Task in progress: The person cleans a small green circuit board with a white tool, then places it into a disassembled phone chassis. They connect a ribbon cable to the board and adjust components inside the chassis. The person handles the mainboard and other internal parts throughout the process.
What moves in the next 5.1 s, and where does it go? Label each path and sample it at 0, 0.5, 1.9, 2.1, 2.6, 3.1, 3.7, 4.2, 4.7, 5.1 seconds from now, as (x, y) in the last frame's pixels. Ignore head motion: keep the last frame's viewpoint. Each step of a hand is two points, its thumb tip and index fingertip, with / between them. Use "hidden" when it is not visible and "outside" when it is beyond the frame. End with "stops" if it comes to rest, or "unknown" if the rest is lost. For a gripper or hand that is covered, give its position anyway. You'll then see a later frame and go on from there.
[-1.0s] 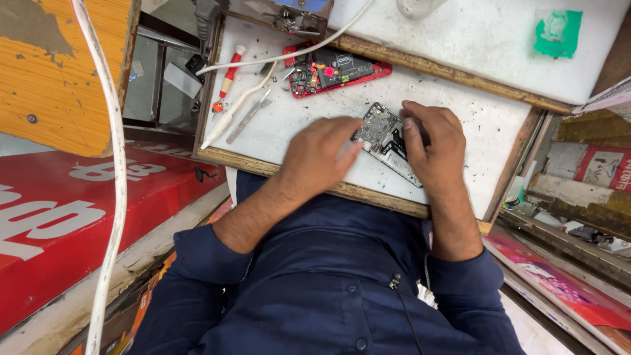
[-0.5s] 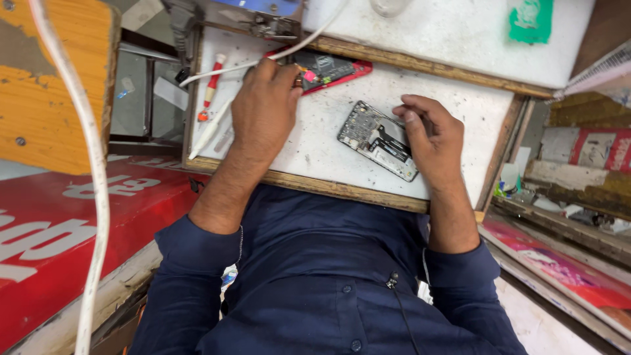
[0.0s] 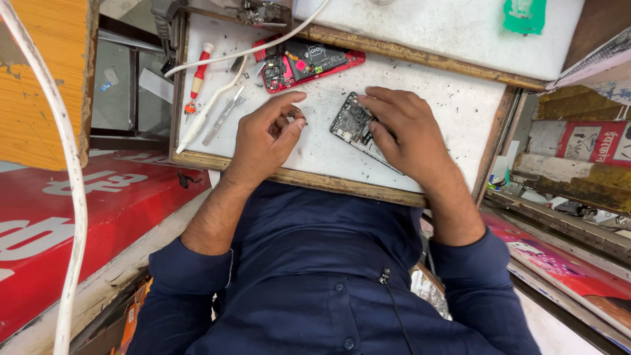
small dark phone mainboard: (352, 115) (349, 119) (355, 100) (360, 87) (360, 87) (359, 86) (358, 84) (364, 97) (364, 101) (370, 105)
tiny camera module with flex connector: (294, 118) (303, 113) hidden (318, 98) (324, 97) hidden hidden hidden hidden hidden
left hand: (300, 123)/(299, 102) (305, 121)/(304, 107) (318, 99)/(312, 91) (316, 101)/(311, 89) (324, 103)/(323, 87) (346, 111)/(346, 98) (344, 100)/(330, 67) (344, 104)/(341, 89) (345, 107)/(342, 87) (348, 110)/(344, 85)
right hand: (372, 127)/(362, 99) (361, 144)/(339, 112) (365, 113)/(360, 105) (372, 105)/(368, 94) (371, 103)/(370, 89) (365, 103)/(372, 83) (375, 108)/(382, 90) (370, 104)/(376, 75) (360, 115)/(375, 75) (361, 115)/(376, 91)

